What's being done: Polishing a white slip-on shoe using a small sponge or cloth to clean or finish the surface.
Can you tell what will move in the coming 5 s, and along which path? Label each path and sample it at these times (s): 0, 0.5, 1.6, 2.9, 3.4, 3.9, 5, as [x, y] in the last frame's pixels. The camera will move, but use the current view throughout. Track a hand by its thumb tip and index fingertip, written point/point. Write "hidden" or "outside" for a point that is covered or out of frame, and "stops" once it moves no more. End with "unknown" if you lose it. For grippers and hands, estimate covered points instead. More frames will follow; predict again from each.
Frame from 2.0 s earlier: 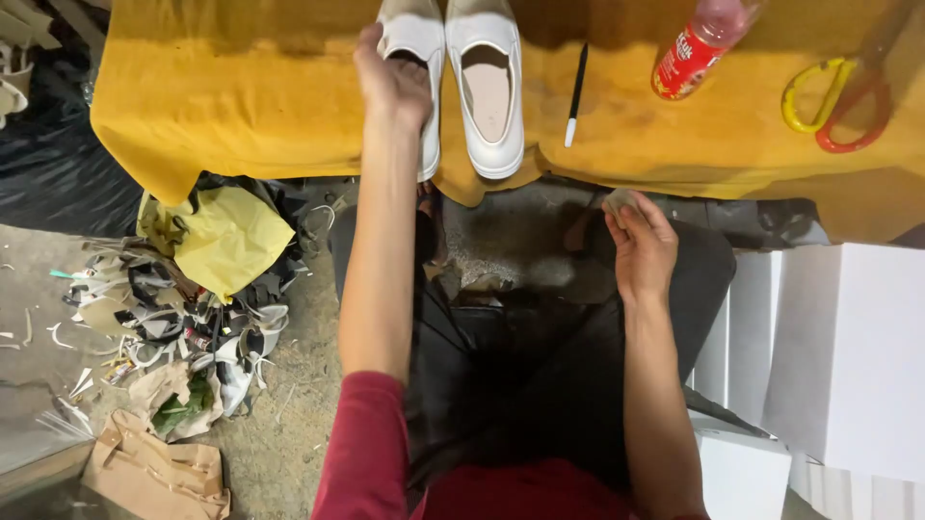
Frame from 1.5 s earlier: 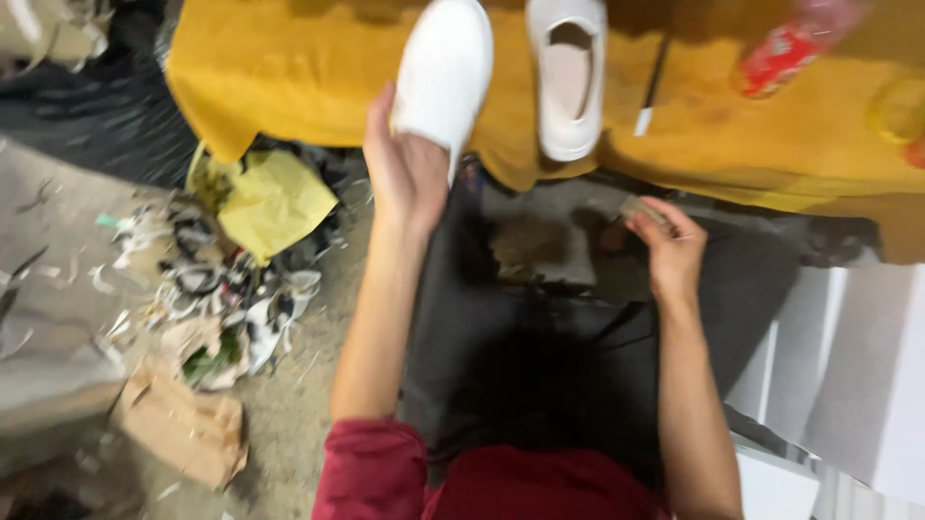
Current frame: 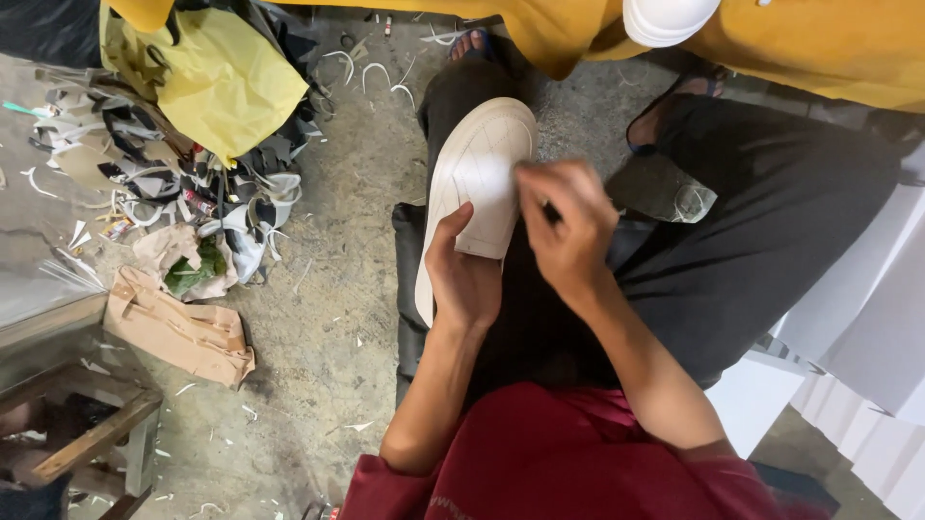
white slip-on shoe: [471, 198] [475, 201] [481, 205] [483, 235] [491, 232] [487, 232] [484, 234]
small beige cleaning pad: [520, 173] [524, 175] [577, 141] [583, 178] [576, 207] [581, 189] [576, 194]
left hand: [453, 195]/[498, 182] [471, 200]/[513, 189] [442, 200]/[497, 187] [486, 223]/[534, 220] [492, 206]/[528, 214] [503, 199]/[509, 233] [503, 195]/[503, 232]
right hand: [517, 174]/[514, 170] [524, 178]/[512, 177] [556, 143]/[559, 124] [559, 156]/[561, 156] [564, 192]/[565, 193] [567, 174]/[566, 177] [555, 187]/[560, 182]

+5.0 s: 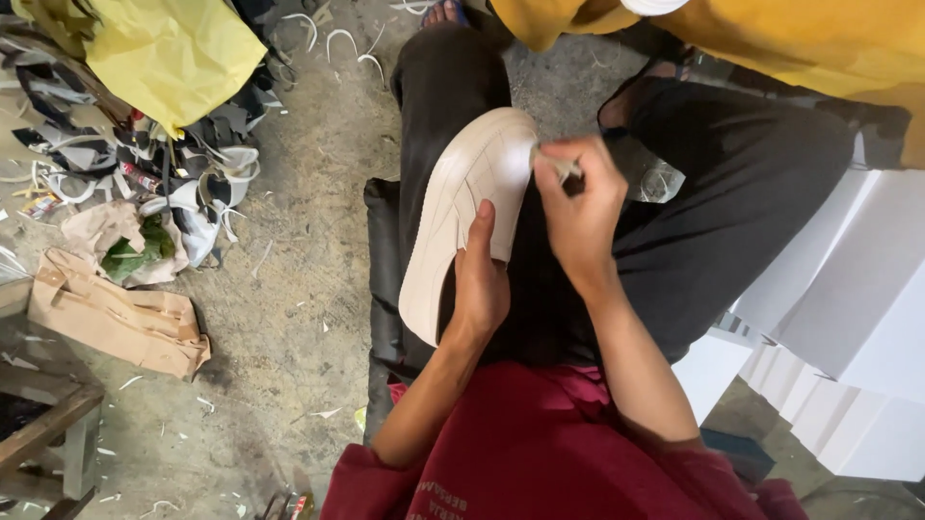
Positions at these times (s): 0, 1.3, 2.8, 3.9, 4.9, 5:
white slip-on shoe: [461, 208] [469, 222] [468, 221] [484, 240] [451, 232] [452, 232]
small beige cleaning pad: [556, 165] [564, 160] [541, 180] [577, 178] [580, 195] [577, 194]
left hand: [486, 167]/[479, 204] [518, 186]/[492, 231] [509, 162]/[510, 188] [549, 247]/[543, 233] [524, 247]/[512, 246] [530, 248]/[526, 245]
right hand: [534, 157]/[540, 152] [545, 142]/[544, 147] [520, 166]/[522, 166] [559, 166]/[561, 170] [566, 197]/[567, 188] [564, 197]/[565, 183]

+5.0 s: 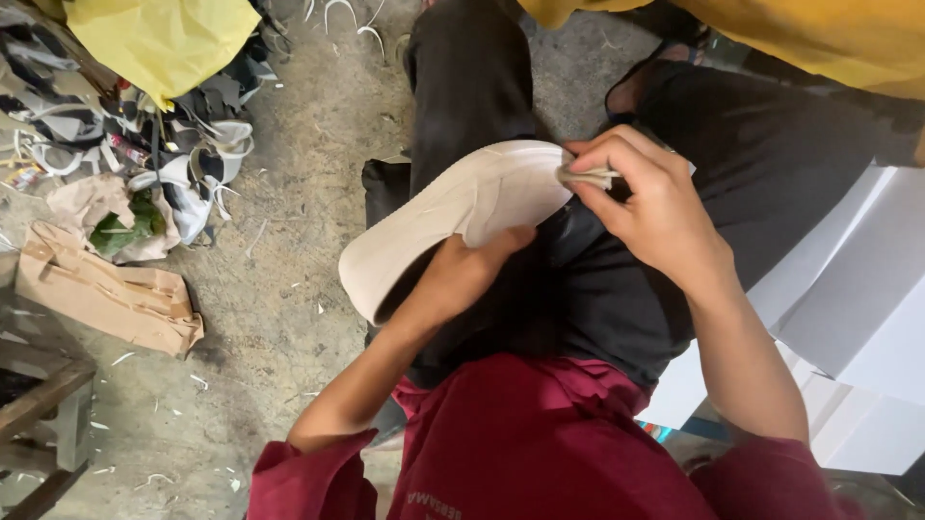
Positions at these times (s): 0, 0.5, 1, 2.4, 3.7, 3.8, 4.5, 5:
white slip-on shoe: [452, 214] [450, 224] [453, 218] [453, 223] [452, 190] [454, 192] [477, 180] [476, 176]
small beige cleaning pad: [585, 176] [564, 178] [568, 177] [546, 183] [495, 178] [492, 188] [476, 253] [453, 232]
left hand: [536, 233]/[529, 229] [553, 227]/[556, 229] [551, 226]/[547, 249] [556, 231]/[552, 247] [472, 234]/[485, 239] [437, 221]/[497, 186] [414, 188]/[504, 184] [357, 187]/[470, 174]
right hand: [572, 180]/[574, 164] [553, 171]/[551, 163] [563, 170]/[568, 170] [539, 177]/[535, 178] [493, 178]/[490, 181] [480, 188]/[477, 195] [469, 240]/[465, 243] [448, 227]/[446, 229]

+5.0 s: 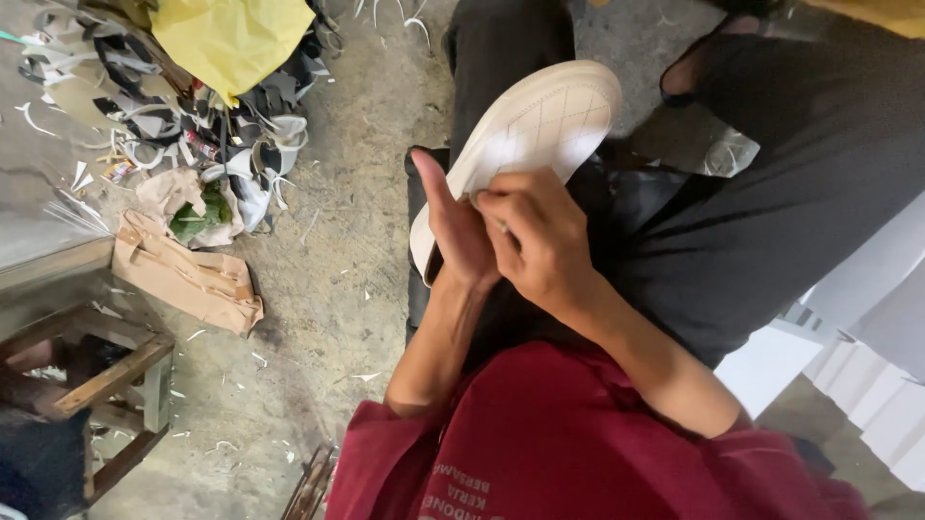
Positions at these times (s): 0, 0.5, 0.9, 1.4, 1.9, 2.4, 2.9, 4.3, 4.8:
small beige cleaning pad: [481, 204] [514, 223] [529, 210] [516, 202] [511, 196] [506, 190] [512, 204] [543, 201] [508, 192]
left hand: [394, 164]/[502, 151] [412, 155]/[517, 133] [412, 147]/[531, 132] [430, 133]/[537, 130] [423, 135]/[538, 130] [410, 131]/[538, 122] [425, 136]/[526, 126] [407, 131]/[535, 118] [415, 131]/[528, 124]
right hand: [476, 199]/[475, 202] [496, 212]/[501, 219] [507, 194]/[512, 204] [513, 197]/[511, 210] [521, 202]/[530, 217] [512, 196]/[502, 197] [508, 211]/[497, 215] [530, 199]/[525, 202] [504, 200]/[500, 207]

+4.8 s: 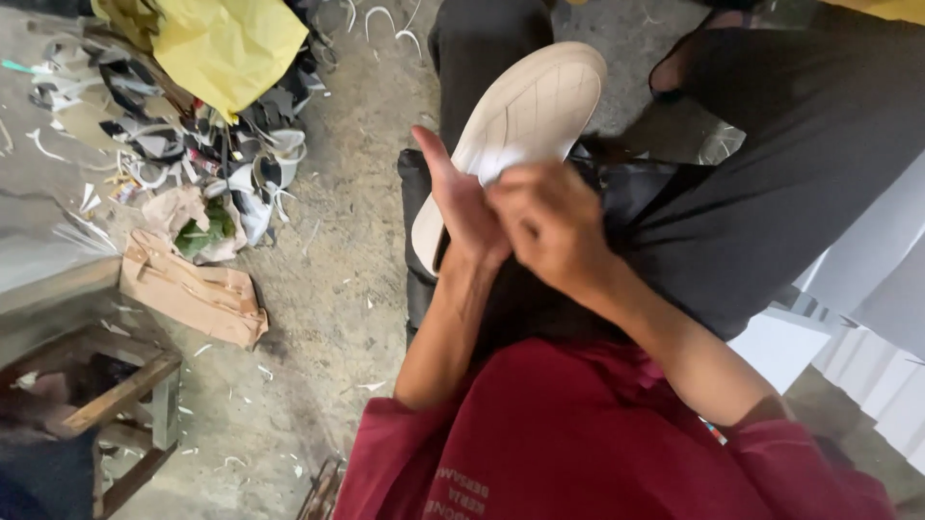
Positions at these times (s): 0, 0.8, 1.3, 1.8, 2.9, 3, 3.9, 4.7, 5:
small beige cleaning pad: [494, 189] [508, 221] [507, 222] [494, 182] [507, 174] [506, 199] [496, 212] [491, 179] [505, 175]
right hand: [490, 197]/[487, 204] [494, 219]/[498, 224] [491, 214]/[494, 223] [497, 181]/[492, 188] [508, 179]/[502, 190] [494, 195]/[498, 207] [481, 204]/[492, 219] [490, 179]/[492, 189] [483, 202]/[493, 221]

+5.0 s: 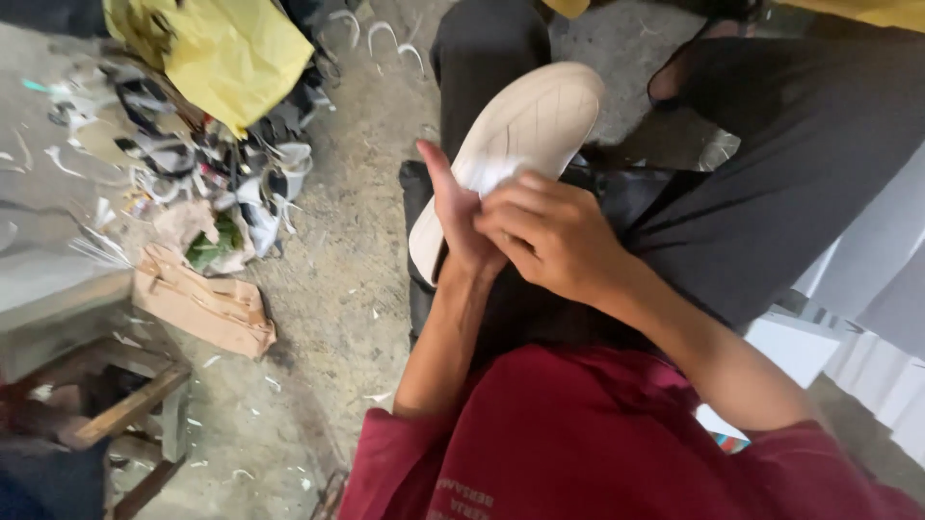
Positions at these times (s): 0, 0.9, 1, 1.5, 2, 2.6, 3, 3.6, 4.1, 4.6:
white slip-on shoe: [500, 156] [492, 186] [487, 183] [495, 186] [495, 177] [506, 174] [506, 179] [504, 179] [503, 184] [503, 176]
small beige cleaning pad: [496, 188] [535, 176] [528, 168] [540, 210] [509, 203] [517, 199] [525, 182] [531, 175] [543, 219] [523, 207]
left hand: [390, 148]/[507, 145] [490, 134]/[536, 164] [528, 212]/[531, 222] [516, 226]/[520, 226] [503, 214]/[518, 201] [508, 215]/[520, 205] [523, 221]/[530, 217] [522, 216]/[517, 228] [524, 230]/[522, 235] [513, 214]/[517, 220]
right hand: [475, 214]/[485, 232] [507, 175]/[516, 169] [503, 169]/[512, 163] [509, 215]/[517, 204] [484, 194]/[495, 190] [495, 187]/[501, 188] [506, 168]/[510, 171] [522, 163]/[526, 164] [511, 222]/[515, 212] [495, 186]/[511, 190]

